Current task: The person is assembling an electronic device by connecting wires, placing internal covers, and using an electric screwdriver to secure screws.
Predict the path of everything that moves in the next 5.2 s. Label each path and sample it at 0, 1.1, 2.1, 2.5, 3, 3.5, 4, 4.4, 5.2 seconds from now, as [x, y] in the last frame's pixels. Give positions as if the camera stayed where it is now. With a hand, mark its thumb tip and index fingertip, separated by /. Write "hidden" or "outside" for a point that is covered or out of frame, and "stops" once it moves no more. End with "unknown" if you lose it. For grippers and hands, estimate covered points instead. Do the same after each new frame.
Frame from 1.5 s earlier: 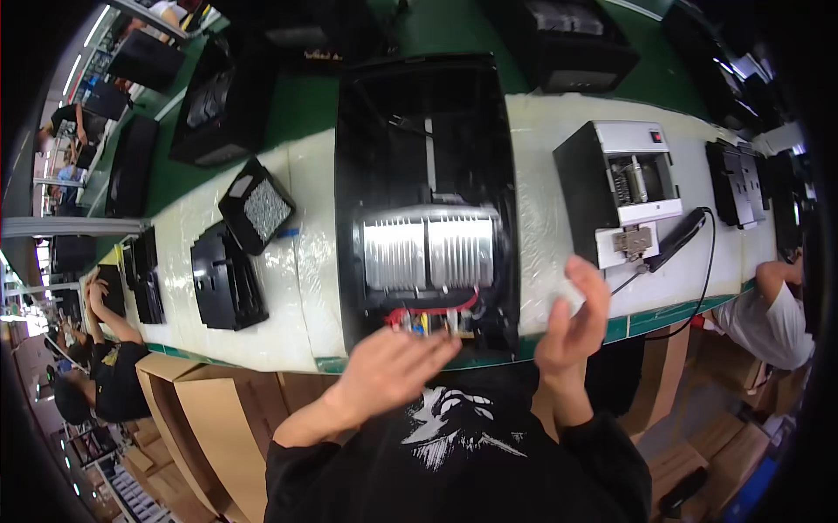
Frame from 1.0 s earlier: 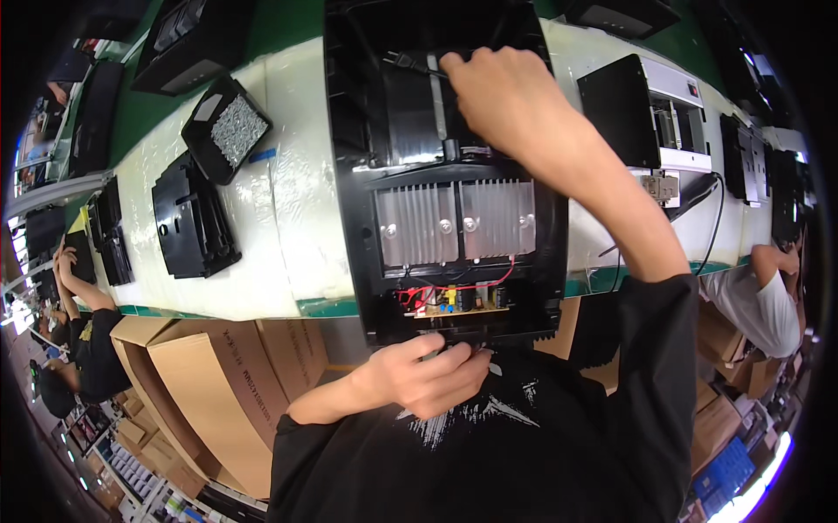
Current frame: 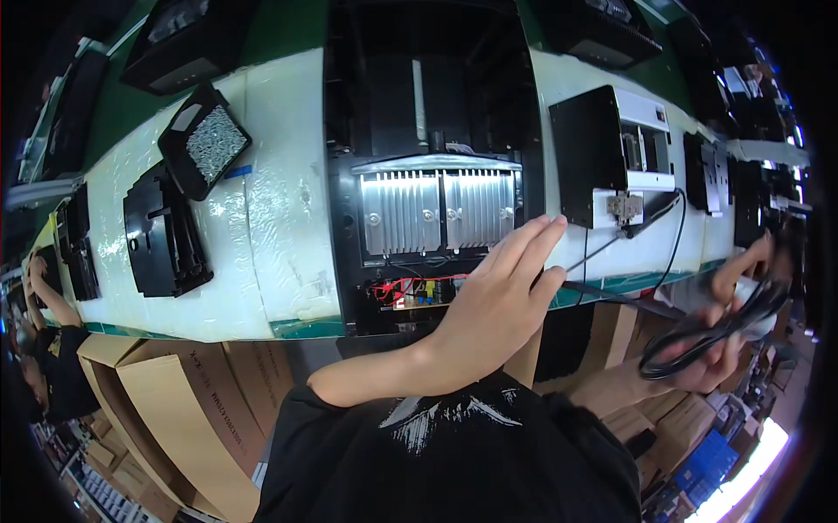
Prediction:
bundled black power cord: [714, 333] [568, 307] [598, 297] [602, 302] [597, 305] [583, 299] [562, 317] [548, 358] hidden
left hand: [540, 293]/[557, 263] [488, 307]/[500, 245] [510, 300]/[518, 283] [501, 305]/[519, 289] [499, 306]/[516, 290] [502, 306]/[517, 291] [517, 299]/[519, 291] [523, 305]/[528, 295] [341, 264]/[308, 206]
right hand: [731, 349]/[748, 289] [507, 342]/[529, 357] [550, 300]/[554, 294] [554, 295]/[558, 294] [549, 307]/[551, 302] [537, 312]/[543, 310] [535, 302]/[537, 300] [545, 325]/[549, 326] [548, 262]/[542, 224]

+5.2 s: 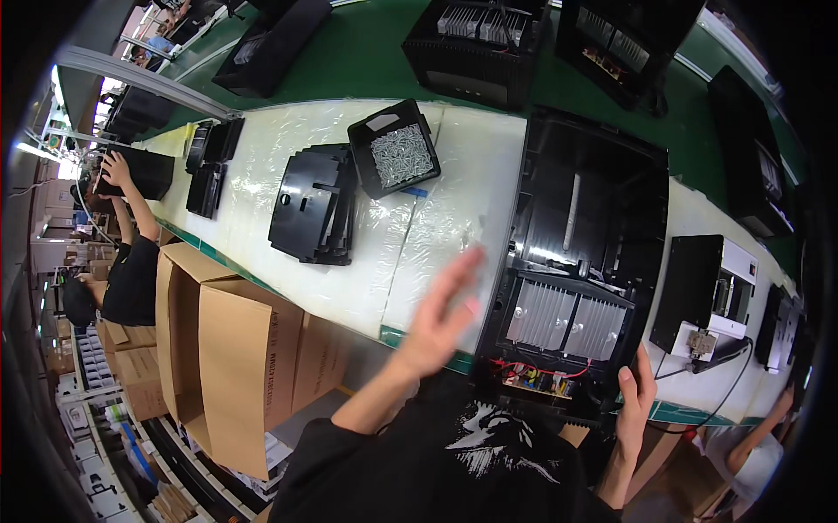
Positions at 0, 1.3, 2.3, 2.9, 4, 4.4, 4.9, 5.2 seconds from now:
black plastic divider panel: [310, 203] [619, 241] [583, 250] [582, 254] [570, 254] [573, 255] [604, 248] [604, 248]
left hand: [480, 308]/[471, 251] [524, 203]/[545, 149] [500, 227]/[517, 204] [518, 235]/[536, 226] [318, 188]/[308, 180] [325, 189]/[319, 185] [446, 178]/[449, 166] [503, 257]/[499, 209]
right hand: [626, 369]/[632, 337] [667, 291]/[699, 266] [630, 275]/[649, 257] [632, 274]/[641, 263] [622, 273]/[628, 258] [623, 274]/[629, 260] [720, 356]/[734, 344] [724, 357]/[730, 370]

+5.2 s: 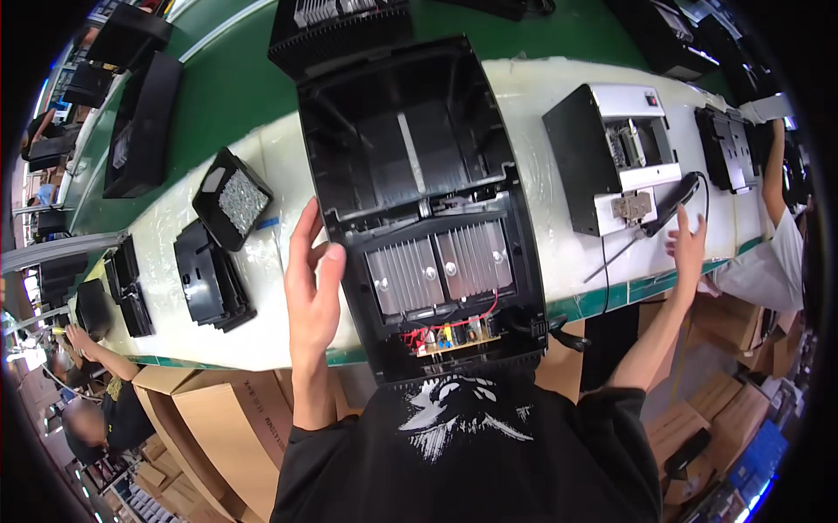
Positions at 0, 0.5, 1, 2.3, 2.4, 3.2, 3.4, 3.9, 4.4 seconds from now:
black plastic device housing with heat sinks: [426, 212] [431, 205] [438, 195] [438, 199] [440, 192] [440, 199] stops
black electric screwdriver: [670, 204] [664, 229] [767, 342] [726, 157] [723, 190] [678, 440] [665, 444] [666, 425] [656, 425]
left hand: [338, 246]/[315, 203] [372, 301]/[336, 226] [364, 304]/[336, 235] [368, 303]/[346, 243] [376, 297]/[357, 237] [372, 292]/[365, 259] [374, 292]/[367, 261] [373, 294]/[367, 267] [372, 294]/[366, 269]

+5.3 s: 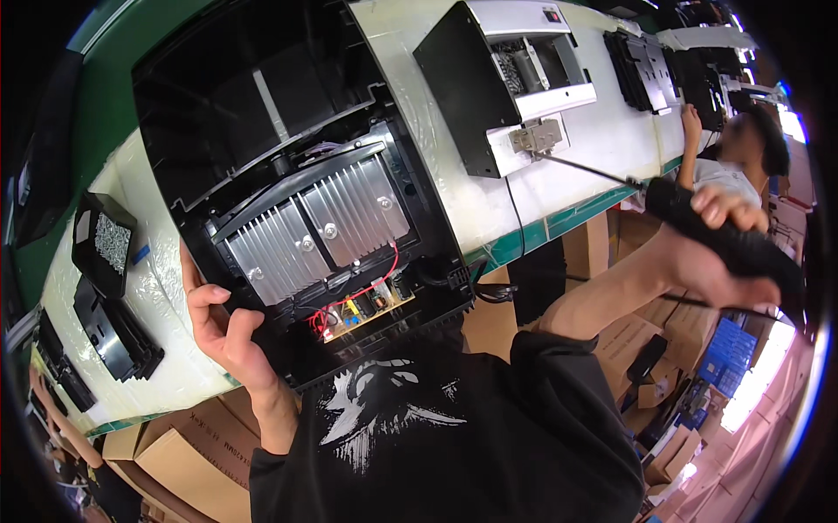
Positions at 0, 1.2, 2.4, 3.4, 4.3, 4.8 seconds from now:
black plastic device housing with heat sinks: [295, 177] [297, 179] [263, 192] [293, 239] stops
black electric screwdriver: [714, 229] [618, 480] [373, 496] [735, 301] [720, 134] hidden
left hand: [250, 314]/[223, 294] [286, 286]/[264, 277] [289, 280]/[272, 278] [254, 355]/[231, 354] [259, 356]/[238, 354] [255, 353]/[242, 358]

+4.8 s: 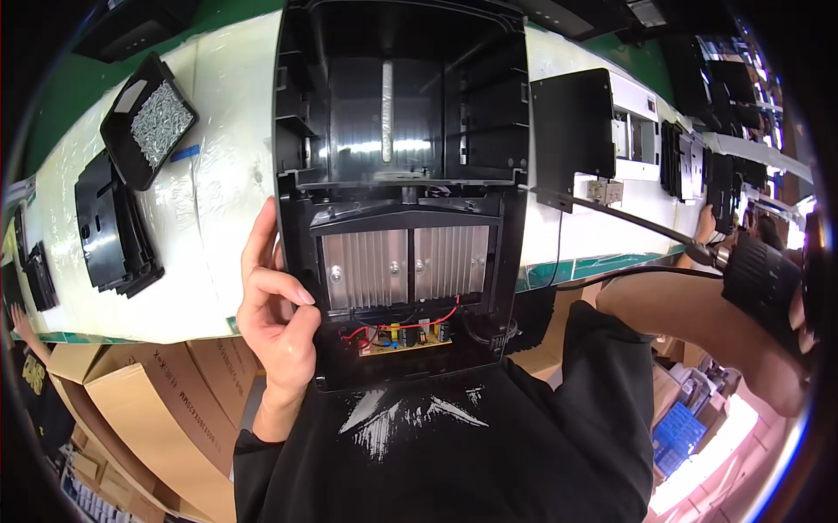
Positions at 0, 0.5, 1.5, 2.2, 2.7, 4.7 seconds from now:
black plastic device housing with heat sinks: [403, 196] [400, 199] [401, 203] [400, 196] [388, 188] [394, 226]
black electric screwdriver: hidden hidden [657, 206] [713, 280] [711, 357] hidden
left hand: [305, 301]/[300, 302] [306, 299]/[303, 301] [306, 294]/[303, 304] [310, 297]/[308, 299] [299, 308]/[287, 305] [268, 192]/[293, 183]

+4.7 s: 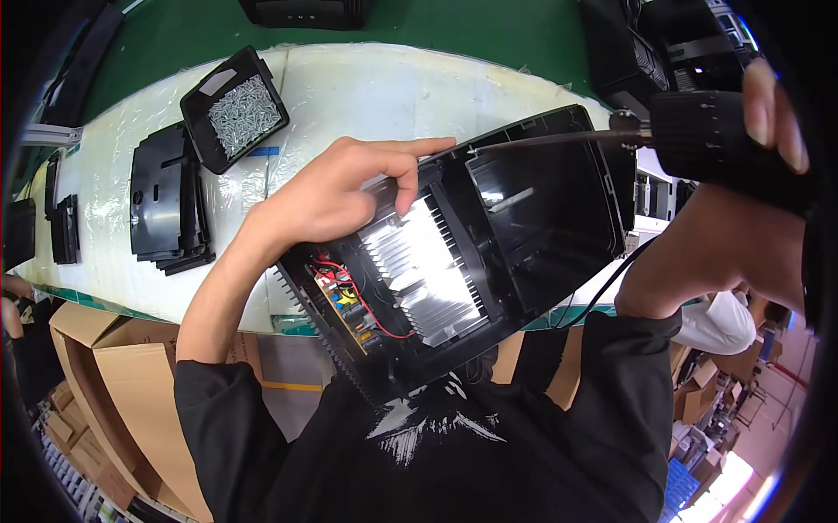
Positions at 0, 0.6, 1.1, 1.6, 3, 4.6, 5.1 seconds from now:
black plastic device housing with heat sinks: [465, 248] [462, 245] [457, 242] [456, 240] [463, 202] [507, 175] [506, 175]
black electric screwdriver: hidden [640, 124] [622, 114] [606, 105] [708, 402] hidden [684, 356]
left hand: [361, 201]/[387, 199] [361, 201]/[391, 201] [360, 204]/[392, 201] [362, 204]/[383, 204] [519, 119]/[542, 153] [493, 322]/[530, 309] [491, 324]/[524, 310]

